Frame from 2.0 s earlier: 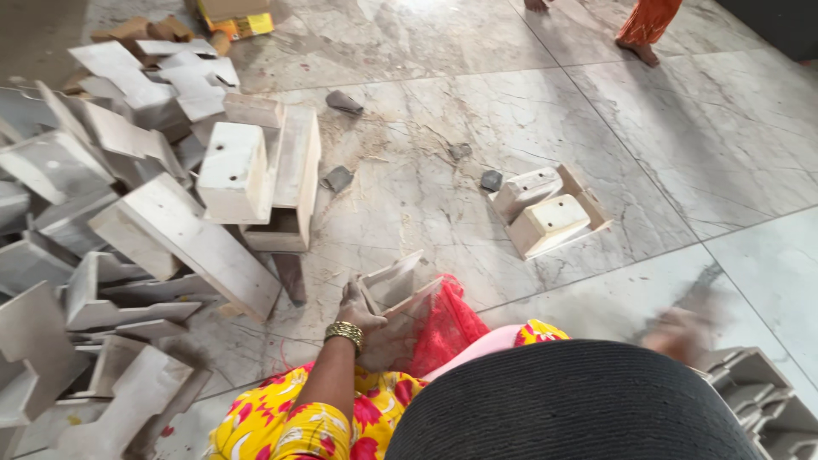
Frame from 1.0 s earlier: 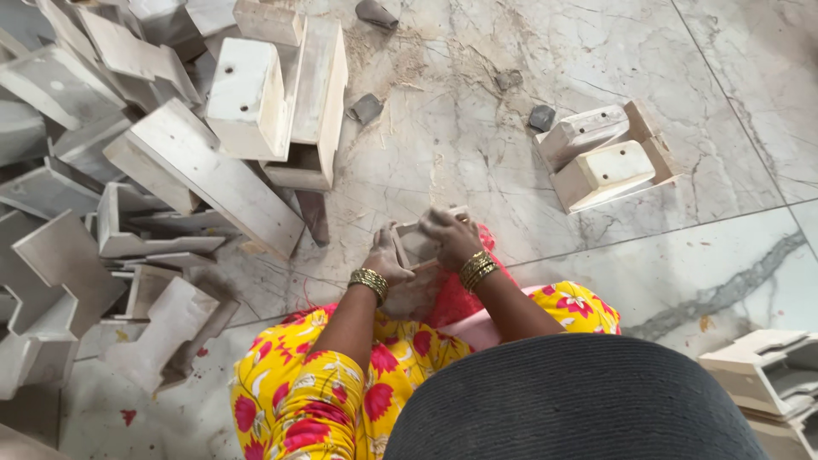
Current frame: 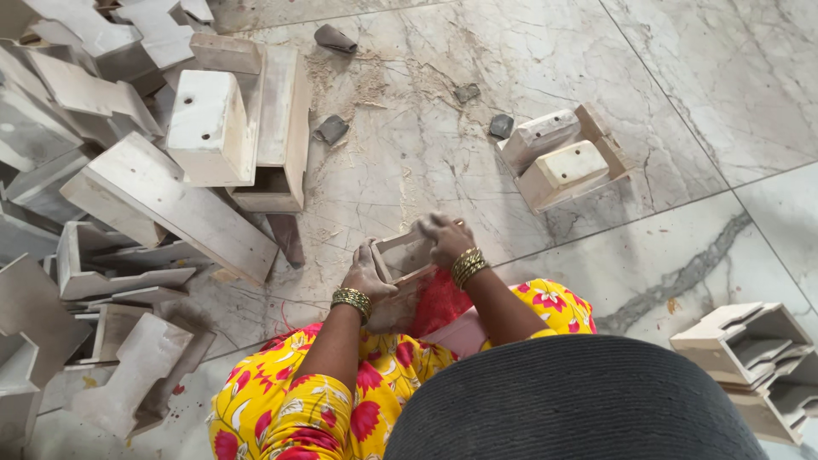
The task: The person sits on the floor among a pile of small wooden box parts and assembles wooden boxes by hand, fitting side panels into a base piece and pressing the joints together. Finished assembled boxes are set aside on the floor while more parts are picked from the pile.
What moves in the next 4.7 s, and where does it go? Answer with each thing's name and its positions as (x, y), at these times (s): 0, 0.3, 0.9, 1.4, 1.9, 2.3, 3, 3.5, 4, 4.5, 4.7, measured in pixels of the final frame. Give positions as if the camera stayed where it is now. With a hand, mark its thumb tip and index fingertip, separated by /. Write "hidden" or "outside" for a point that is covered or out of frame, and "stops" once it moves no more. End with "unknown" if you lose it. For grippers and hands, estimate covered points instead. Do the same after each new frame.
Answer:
whitewashed notched wooden box: (405, 264) (402, 267) (398, 260) (399, 259) (401, 262) (402, 265) (392, 264) (394, 250) (407, 250) (407, 258) (401, 258)
folded grey sandpaper: (429, 230) (419, 233) (416, 248) (413, 260) (429, 249) (442, 240) (424, 238) (424, 242) (403, 250) (429, 238) (420, 242)
left hand: (396, 293)/(368, 235) (399, 292)/(364, 236) (399, 285)/(351, 239) (402, 282)/(354, 239) (397, 281)/(355, 237) (396, 287)/(353, 241) (384, 258)/(348, 241) (389, 263)/(346, 228) (406, 293)/(359, 225) (412, 298)/(376, 230) (408, 297)/(378, 229)
right hand: (437, 243)/(421, 216) (424, 249)/(410, 219) (428, 283)/(423, 239) (421, 290)/(407, 253) (424, 295)/(402, 257) (440, 265)/(435, 224) (443, 260)/(430, 220) (430, 265)/(419, 227) (405, 276)/(392, 235) (413, 228)/(424, 207) (401, 249)/(406, 224)

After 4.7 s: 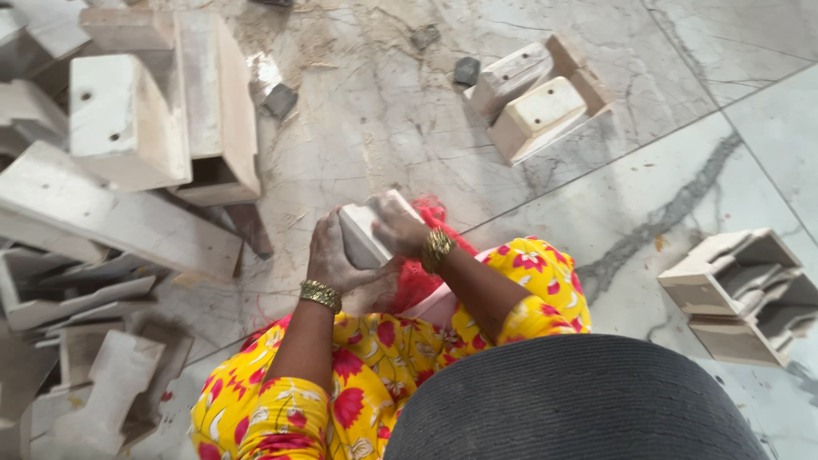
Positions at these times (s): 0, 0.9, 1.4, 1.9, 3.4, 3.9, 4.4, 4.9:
whitewashed notched wooden box: (374, 233) (385, 226) (382, 230) (372, 233) (359, 249) (359, 236) stops
folded grey sandpaper: (393, 212) (351, 236) (379, 211) (356, 217) (358, 234) (349, 239) (349, 254) (347, 270)
left hand: (386, 272)/(345, 206) (389, 269)/(355, 207) (391, 265)/(340, 207) (381, 242)/(331, 209) (326, 212)/(333, 235) (314, 208)/(324, 238) (307, 207)/(319, 234) (306, 207)/(315, 239)
right hand: (373, 223)/(377, 194) (364, 248)/(357, 217) (373, 219)/(367, 193) (368, 226)/(352, 212) (387, 265)/(355, 226) (384, 273)/(348, 228) (384, 277)/(350, 235) (370, 283)/(346, 243)

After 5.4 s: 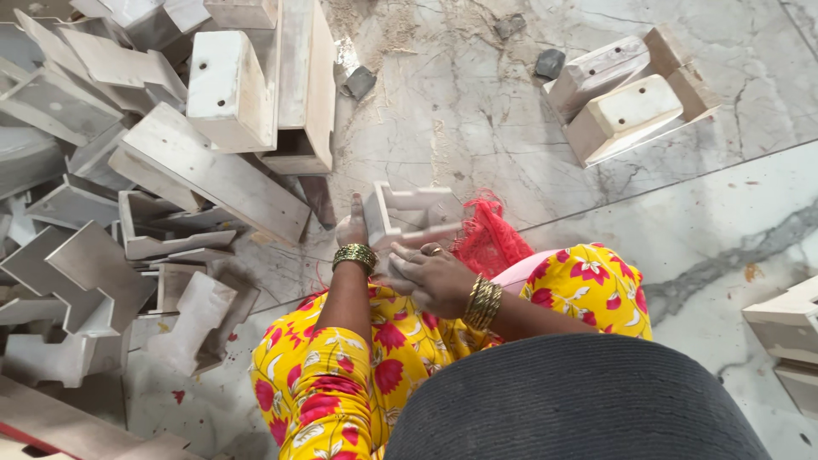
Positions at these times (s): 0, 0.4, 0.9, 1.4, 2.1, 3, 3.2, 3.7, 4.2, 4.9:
whitewashed notched wooden box: (412, 224) (408, 219) (412, 216) (427, 215) (412, 231) (414, 231) (418, 234) (413, 235) (414, 242) (417, 244)
folded grey sandpaper: (397, 264) (425, 220) (437, 205) (452, 194) (433, 209) (431, 203) (406, 223) (416, 226) (426, 229) (436, 211)
left hand: (356, 188)/(367, 214) (355, 188)/(371, 210) (363, 186)/(359, 207) (413, 222)/(386, 207) (420, 213)/(391, 196) (395, 197)/(383, 192) (389, 194)/(385, 197) (389, 196)/(384, 210) (388, 198)/(389, 212) (391, 199)/(389, 216)
right hand: (411, 281)/(390, 243) (448, 235)/(416, 205) (450, 227)/(438, 188) (445, 208)/(447, 176) (437, 236)/(430, 184) (427, 221)/(425, 183) (413, 237)/(402, 201) (417, 218)/(423, 195) (418, 220)/(417, 193) (425, 219)/(428, 192)

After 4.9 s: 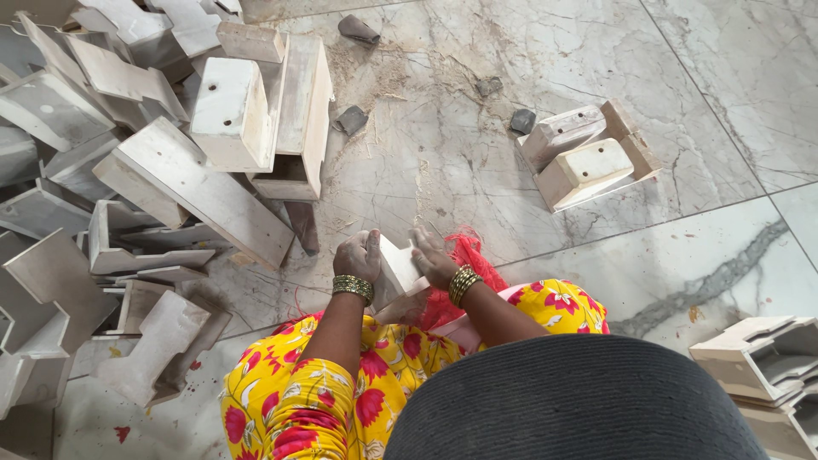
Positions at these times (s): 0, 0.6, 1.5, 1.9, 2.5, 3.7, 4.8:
whitewashed notched wooden box: (397, 275) (401, 271) (395, 255) (395, 250) (398, 251) (388, 244) (402, 245)
folded grey sandpaper: (418, 244) (424, 247) (437, 230) (429, 223) (444, 228) (414, 245) (445, 230)
left hand: (376, 229)/(372, 246) (372, 228)/(371, 246) (354, 215)/(358, 246) (350, 215)/(355, 241) (350, 216)/(356, 241) (339, 213)/(348, 240) (367, 220)/(362, 228)
right hand: (407, 251)/(410, 226) (407, 245)/(411, 223) (428, 237)/(425, 214) (437, 253)/(426, 204) (442, 251)/(438, 212) (427, 272)/(417, 229) (442, 255)/(448, 209)

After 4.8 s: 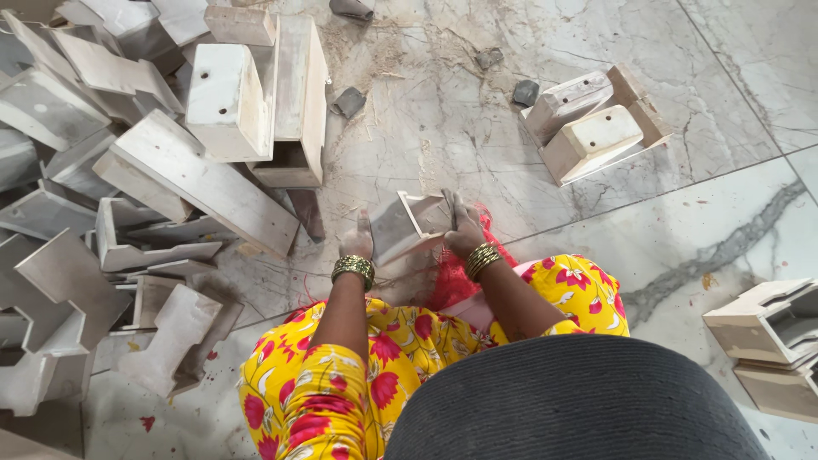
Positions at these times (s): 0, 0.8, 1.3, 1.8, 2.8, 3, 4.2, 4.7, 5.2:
whitewashed notched wooden box: (408, 227) (422, 227) (402, 226) (402, 224) (399, 226) (391, 223) (400, 233) (468, 272) (695, 259)
folded grey sandpaper: (450, 210) (450, 191) (408, 197) (403, 212) (421, 222) (416, 218) (444, 208) (563, 288) (680, 286)
left hand: (371, 203)/(367, 213) (404, 220)/(402, 219) (363, 205)/(386, 207) (358, 201)/(383, 207) (358, 207)/(383, 219) (351, 207)/(382, 216) (387, 207)/(385, 210) (405, 228)/(436, 226) (496, 284)/(505, 273)
right hand: (449, 235)/(453, 188) (455, 214)/(457, 174) (419, 254)/(406, 207) (408, 244)/(407, 209) (431, 206)/(433, 190) (436, 201)/(428, 185) (424, 203)/(434, 184) (540, 296)/(529, 267) (677, 280)/(700, 268)

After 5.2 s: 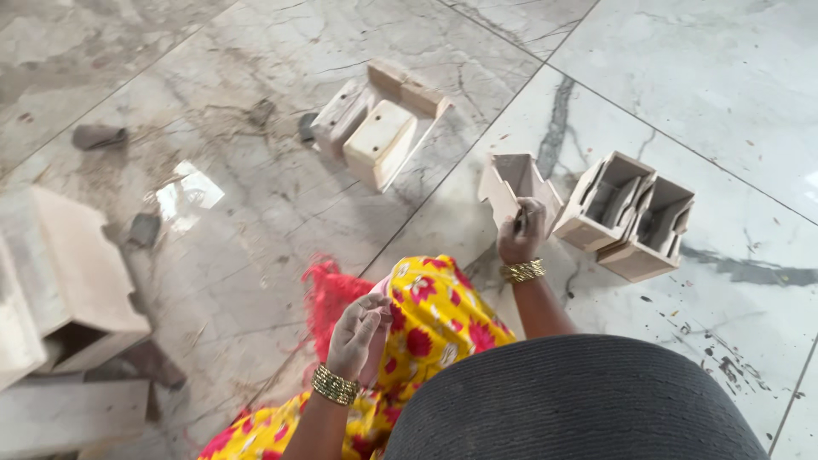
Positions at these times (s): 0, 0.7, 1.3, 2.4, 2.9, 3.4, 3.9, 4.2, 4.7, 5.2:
whitewashed notched wooden box: (518, 193) (549, 157) (567, 161) hidden hidden hidden hidden hidden hidden hidden
folded grey sandpaper: (520, 221) (546, 172) (567, 177) hidden (305, 332) (251, 388) (263, 387) (282, 300) (281, 306) (258, 321)
whitewashed notched wooden box: outside outside outside outside outside outside outside (185, 337) (265, 347) (247, 344)
left hand: (373, 316)/(378, 299) (355, 316)/(363, 302) (350, 317)/(357, 302) (276, 374)/(276, 360) outside outside outside (189, 338)/(180, 331) (235, 334)/(280, 328) (253, 326)/(203, 326)
right hand: (516, 217)/(524, 198) (540, 190)/(560, 169) (566, 179)/(588, 171) (509, 198)/(514, 186) (313, 305)/(288, 293) (294, 397)/(280, 386) (290, 388)/(286, 376) (286, 317)/(278, 301) (282, 311)/(272, 289) (269, 339)/(252, 310)

